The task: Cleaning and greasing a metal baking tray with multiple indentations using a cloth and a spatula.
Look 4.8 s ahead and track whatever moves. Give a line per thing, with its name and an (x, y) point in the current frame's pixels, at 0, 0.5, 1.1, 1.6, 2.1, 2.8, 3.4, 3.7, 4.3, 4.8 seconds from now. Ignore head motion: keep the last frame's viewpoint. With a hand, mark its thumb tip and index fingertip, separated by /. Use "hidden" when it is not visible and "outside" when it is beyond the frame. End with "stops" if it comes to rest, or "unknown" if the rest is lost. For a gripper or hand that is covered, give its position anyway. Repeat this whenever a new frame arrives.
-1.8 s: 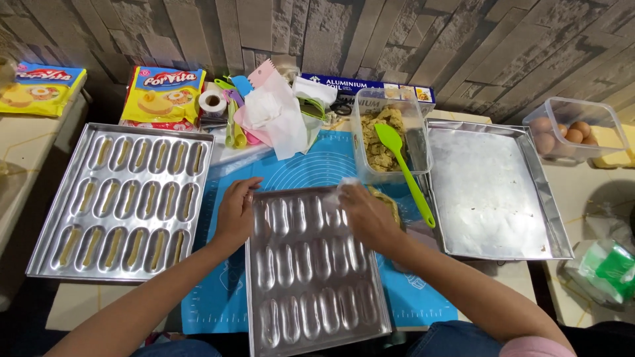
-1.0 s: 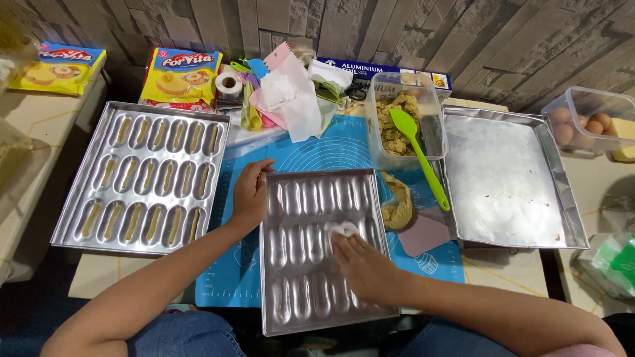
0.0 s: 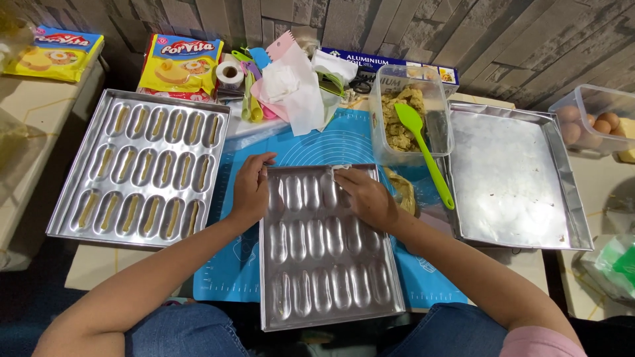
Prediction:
empty metal baking tray with oval indentations: (327, 243) (327, 244) (324, 231) (323, 231) (325, 231) (327, 222) (321, 213) stops
crumpled white wiping tissue: (340, 172) (348, 209) (363, 206) (362, 207) (362, 206) (358, 193) (362, 197) (344, 207) (333, 240) (310, 198)
left hand: (259, 172)/(276, 155) (262, 171)/(263, 155) (264, 163)/(267, 144) (324, 203)/(326, 183) (285, 118)/(283, 125) (287, 158)/(283, 156) (281, 144)/(281, 144) (283, 142)/(281, 143) (281, 140)/(282, 140) (270, 131)/(270, 140)
right hand: (347, 186)/(336, 179) (352, 226)/(350, 223) (369, 196)/(363, 196) (364, 197)/(359, 197) (367, 197)/(358, 196) (362, 185)/(361, 182) (361, 219)/(358, 210) (352, 216)/(343, 217) (330, 269)/(321, 249) (311, 229)/(301, 211)

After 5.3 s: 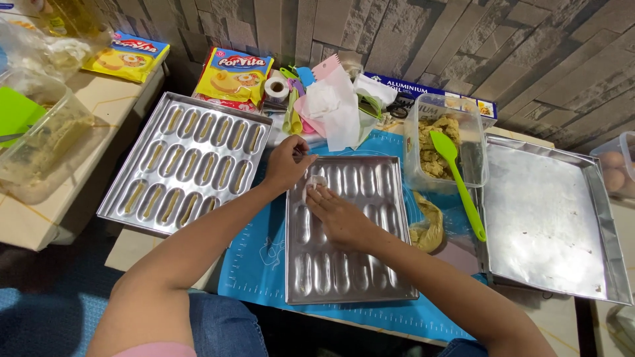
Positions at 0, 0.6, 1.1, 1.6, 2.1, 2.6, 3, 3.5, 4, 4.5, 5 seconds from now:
empty metal baking tray with oval indentations: (347, 225) (348, 226) (349, 225) (348, 225) (349, 227) (348, 228) (349, 227) (337, 200) stops
crumpled white wiping tissue: (316, 185) (300, 239) (298, 280) (335, 270) (313, 257) (313, 257) (323, 263) (333, 197) (345, 237) (348, 257) (356, 231)
left hand: (315, 156)/(307, 152) (317, 159)/(309, 155) (317, 158)/(307, 157) (316, 158)/(309, 156) (319, 157)/(315, 156) (345, 228)/(336, 214) (313, 263)/(328, 246) (306, 201)/(323, 200) (324, 313)/(348, 249) (334, 258)/(341, 257) (342, 251)/(354, 234)
right hand: (329, 217)/(306, 196) (319, 265)/(291, 250) (327, 309)/(288, 299) (355, 285)/(332, 290) (392, 212)/(370, 228) (401, 209)/(393, 210) (400, 215)/(403, 193) (390, 200)/(388, 198) (388, 202)/(389, 195) (388, 202)/(387, 196) (396, 206)/(404, 182)

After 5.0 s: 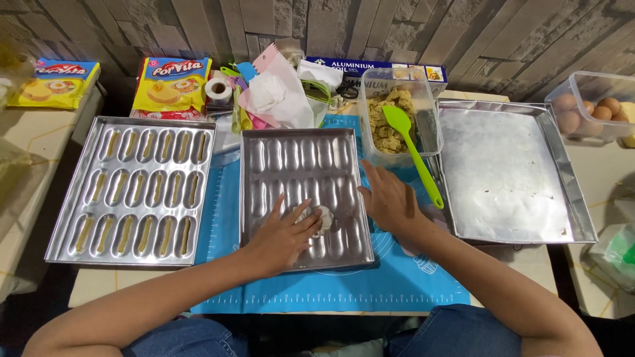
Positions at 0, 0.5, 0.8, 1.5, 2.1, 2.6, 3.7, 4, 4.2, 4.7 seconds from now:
crumpled white wiping tissue: (320, 220) (323, 247) (334, 198) (347, 213) (353, 213) (363, 238) (307, 239) (297, 218) (295, 217) (264, 239)
left hand: (311, 242)/(321, 223) (304, 251)/(322, 251) (315, 215)/(332, 206) (326, 213)/(342, 209) (342, 242)/(352, 229) (361, 281)/(352, 268) (319, 293)/(318, 249) (316, 281)/(308, 229) (299, 258)/(302, 223) (264, 340)/(283, 257)
right hand: (359, 187)/(363, 162) (360, 193)/(355, 176) (361, 196)/(353, 179) (368, 193)/(353, 174) (357, 187)/(357, 168) (357, 186)/(358, 171) (369, 189)/(365, 173) (364, 190)/(370, 177) stops

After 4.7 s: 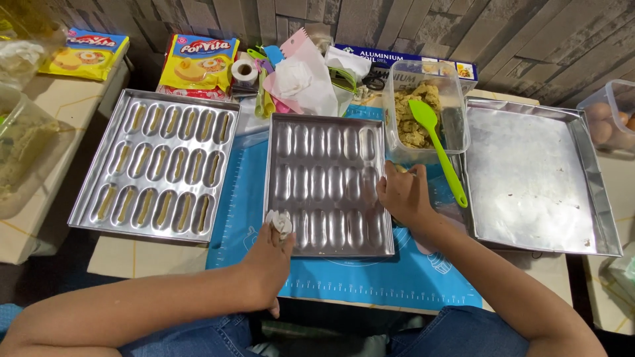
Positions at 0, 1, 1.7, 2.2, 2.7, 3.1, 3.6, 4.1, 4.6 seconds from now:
crumpled white wiping tissue: (280, 223) (336, 219) (314, 153) (334, 222) (344, 252) (357, 252) (269, 102) (266, 84) (261, 84)
left hand: (273, 321)/(296, 243) (329, 294)/(345, 230) (326, 204)/(322, 165) (314, 220)/(339, 221) (328, 249)/(349, 253) (349, 243)/(359, 252) (267, 108)/(272, 96) (259, 78)/(260, 63) (249, 83)/(251, 77)

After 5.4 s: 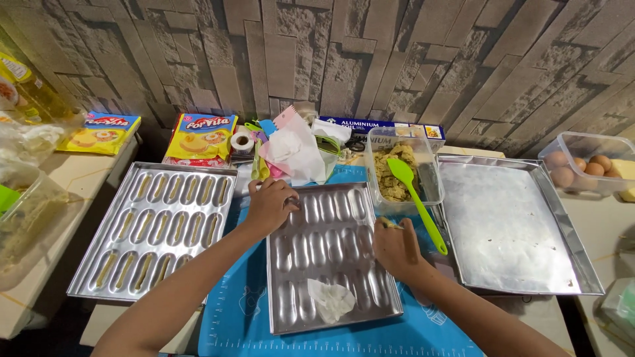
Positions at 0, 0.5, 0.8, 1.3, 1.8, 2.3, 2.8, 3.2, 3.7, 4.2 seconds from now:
left hand: (295, 207)/(295, 199) (298, 201)/(296, 203) (287, 160)/(283, 161) (261, 164)/(256, 165) (295, 237)/(285, 235) (305, 229)/(294, 241) (308, 218)/(299, 230) (306, 221)/(298, 224) (258, 155)/(253, 147) (258, 157)/(253, 144)
right hand: (372, 245)/(375, 238) (374, 246)/(378, 239) (375, 246)/(379, 239) (378, 247)/(383, 241) (383, 247)/(377, 235) (384, 252)/(380, 233) (383, 250)/(378, 227) (386, 252)/(379, 233) (384, 248)/(378, 235) (378, 247)/(375, 223)

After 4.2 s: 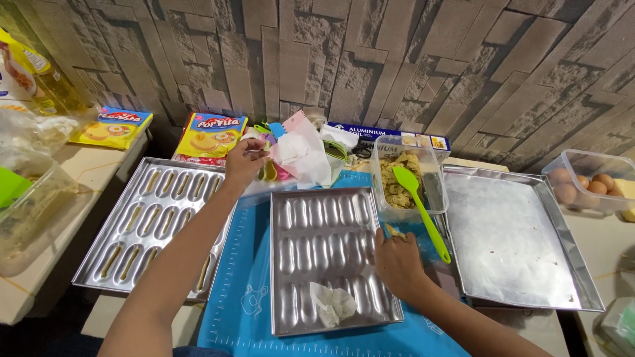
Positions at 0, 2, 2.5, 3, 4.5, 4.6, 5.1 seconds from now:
crumpled white wiping tissue: (333, 303) (333, 303) (333, 303) (333, 303) (283, 200) (282, 205) (285, 308)
left hand: (268, 158)/(264, 145) (290, 199)/(293, 185) (286, 209)/(286, 193) (273, 214)/(275, 197) (268, 225)/(267, 200) stops

